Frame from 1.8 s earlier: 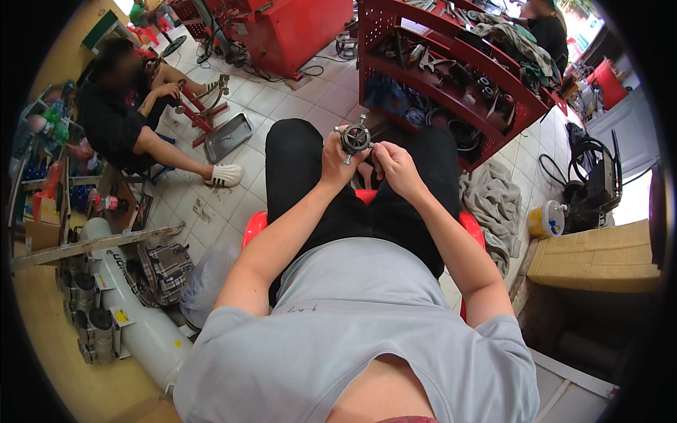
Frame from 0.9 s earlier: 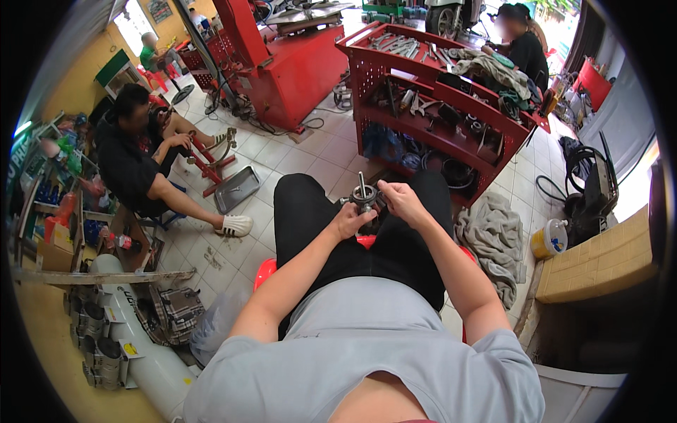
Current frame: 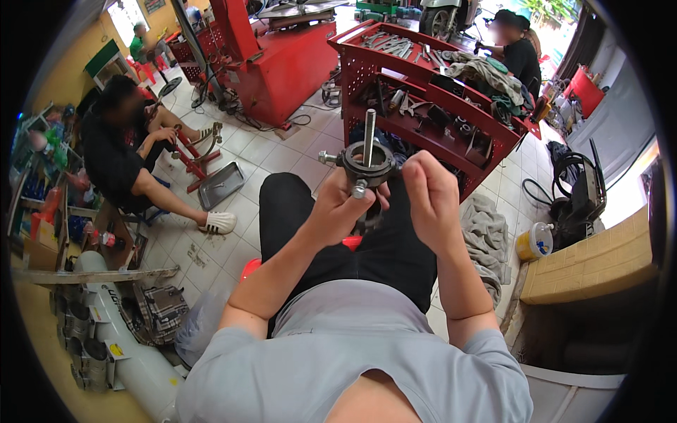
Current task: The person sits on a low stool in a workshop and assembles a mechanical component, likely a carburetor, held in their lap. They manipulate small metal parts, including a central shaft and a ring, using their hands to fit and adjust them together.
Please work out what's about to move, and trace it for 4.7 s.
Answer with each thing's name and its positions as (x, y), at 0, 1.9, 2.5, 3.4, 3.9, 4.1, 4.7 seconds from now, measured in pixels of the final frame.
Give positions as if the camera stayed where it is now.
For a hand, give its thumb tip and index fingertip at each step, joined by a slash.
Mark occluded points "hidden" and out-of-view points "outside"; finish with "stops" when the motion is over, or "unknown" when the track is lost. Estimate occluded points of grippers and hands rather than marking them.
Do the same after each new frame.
metal ring puller tool with central shaft: (367, 164) (360, 176) (360, 175) (354, 194) (357, 195) (356, 193) (356, 189)
silver hex bolt: (396, 167) (393, 182) (399, 180) (397, 191) (394, 195) (398, 192) (399, 189)
silver hex bolt: (328, 158) (322, 171) (319, 170) (310, 199) (316, 201) (314, 196) (314, 192)
left hand: (373, 189)/(381, 174) (367, 202)/(373, 192) (368, 203)/(372, 186) (376, 236)/(360, 170) (376, 232)/(363, 178) (372, 231)/(361, 175) (372, 226)/(364, 193)
right hand: (411, 160)/(407, 174) (398, 193)/(405, 171) (405, 180)/(410, 164) (405, 194)/(403, 172) (402, 203)/(402, 189) (403, 202)/(407, 187) (406, 191)/(408, 176)

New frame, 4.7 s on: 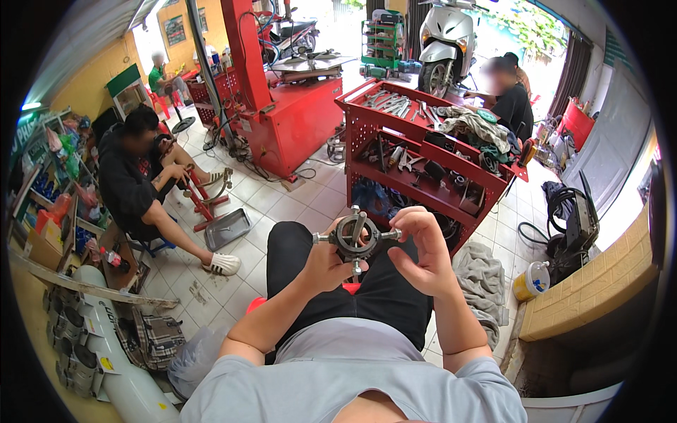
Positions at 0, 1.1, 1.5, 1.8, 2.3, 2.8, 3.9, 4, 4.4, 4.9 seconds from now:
left hand: (369, 268)/(363, 241) (367, 266)/(360, 221) (366, 267)/(358, 220) (365, 264)/(360, 220) stops
right hand: (396, 237)/(398, 224) (392, 241)/(395, 214) (393, 236)/(394, 213) (394, 240)/(397, 207) (396, 236)/(397, 203) (398, 235)/(402, 198) (403, 231)/(399, 202) (403, 232)/(401, 199) (403, 229)/(401, 196) (400, 235)/(398, 201)

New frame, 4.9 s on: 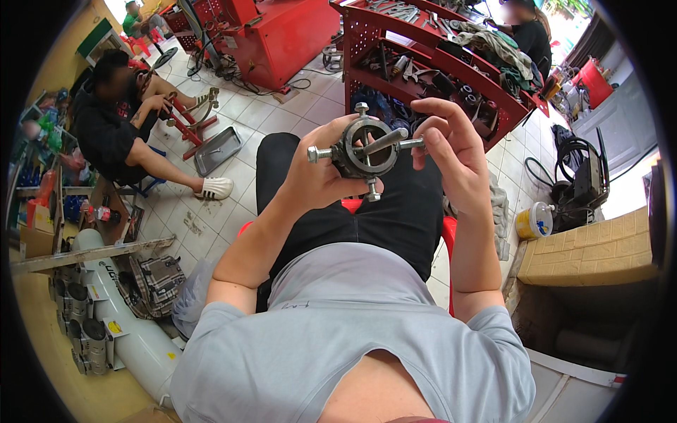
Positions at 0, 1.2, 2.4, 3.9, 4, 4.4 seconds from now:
metal ring puller tool with central shaft: (367, 148) (351, 128) stops
silver hex bolt: (413, 143) (402, 131) stops
silver hex bolt: (318, 153) (304, 125) (307, 121) stops
left hand: (382, 191)/(370, 124) (365, 167)/(365, 130) (365, 160)/(366, 130) stops
right hand: (419, 145)/(415, 103) (414, 141)/(411, 122) (417, 126)/(412, 121) (422, 123)/(407, 128) stops

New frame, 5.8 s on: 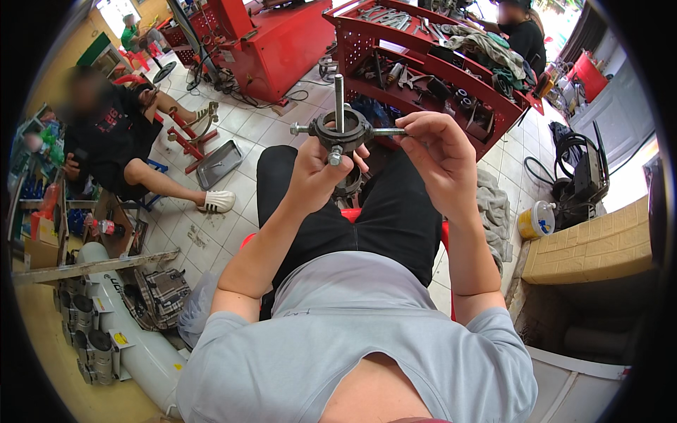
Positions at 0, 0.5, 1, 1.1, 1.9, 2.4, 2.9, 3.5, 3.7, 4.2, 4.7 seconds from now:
metal ring puller tool with central shaft: (341, 129) (344, 132) (341, 131) (340, 129) (341, 129) (335, 126) (340, 128) (337, 122) (354, 130) (386, 131) (383, 144)
silver hex bolt: (390, 131) (391, 134) (392, 134) (389, 132) (392, 133) (387, 132) (373, 144) (383, 150) (375, 156) hidden hidden
silver hex bolt: (299, 129) (301, 130) (300, 129) (298, 127) (301, 127) (296, 124) (301, 129) (304, 123) (318, 132) (346, 131) (338, 144)
left hand: (348, 160)/(356, 135) (347, 161)/(359, 129) (345, 160)/(359, 128) (343, 159)/(359, 127) (343, 159)/(360, 127) (337, 149)/(355, 133) (352, 152)/(355, 135) (336, 132)/(349, 125) (364, 154)/(361, 145) (342, 144)/(338, 117) (338, 156)/(334, 135)
right hand: (402, 143)/(407, 124) (408, 133)/(403, 136) (410, 137)/(407, 124) (409, 139)/(409, 124) (407, 138)/(407, 132) (397, 146)/(399, 126) (377, 151)/(367, 133) (352, 160)/(355, 142) (342, 185)/(348, 158) (363, 174)/(367, 141) (369, 184)/(370, 150)

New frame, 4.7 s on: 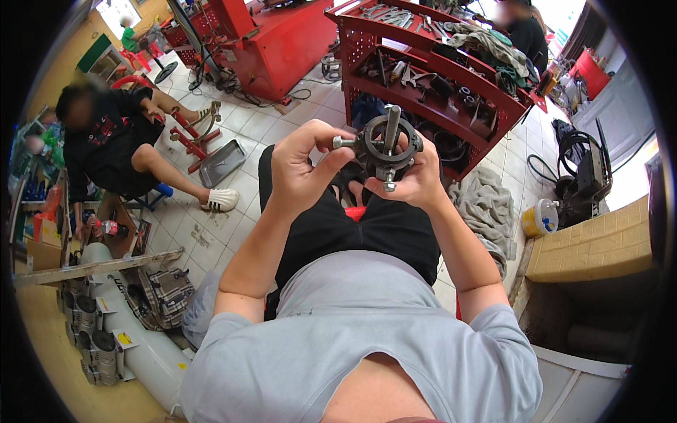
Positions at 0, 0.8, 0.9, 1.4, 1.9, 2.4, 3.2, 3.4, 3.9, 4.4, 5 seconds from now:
left hand: (344, 154)/(340, 134) (337, 147)/(337, 126) (339, 146)/(337, 125) (325, 140)/(336, 130) (335, 145)/(336, 129) (312, 135)/(331, 133) (336, 149)/(333, 130) (340, 145)/(336, 127) (319, 144)/(328, 129) (333, 144)/(336, 128) (330, 144)/(336, 126)
right hand: (374, 182)/(375, 149) (377, 179)/(380, 145) (378, 179)/(381, 145) (378, 179)/(381, 146) (379, 179)/(384, 146) (379, 177)/(385, 144) stops

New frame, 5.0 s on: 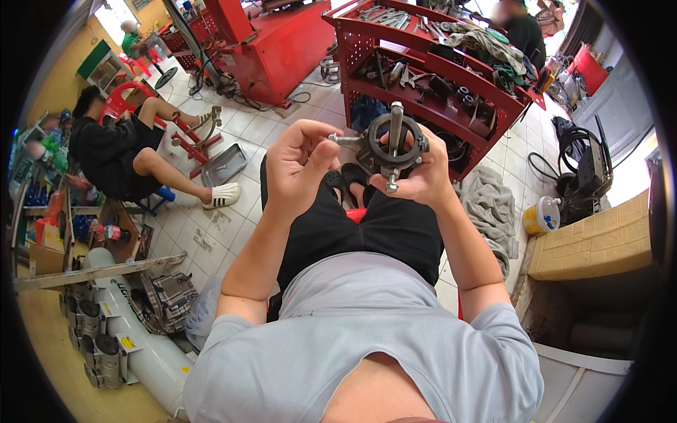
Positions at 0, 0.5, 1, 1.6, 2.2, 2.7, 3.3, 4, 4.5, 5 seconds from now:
metal ring puller tool with central shaft: (394, 142) (391, 142) (391, 142) (390, 142) (392, 141) (392, 140) (383, 155) (393, 148) stops
left hand: (328, 146)/(334, 129) (321, 140)/(334, 132) (313, 137)/(334, 136) (313, 140)/(335, 146) (314, 137)/(332, 136) (314, 137)/(333, 140) (312, 142)/(332, 138) (309, 141)/(328, 135) (310, 143)/(331, 141) (316, 145)/(328, 139)

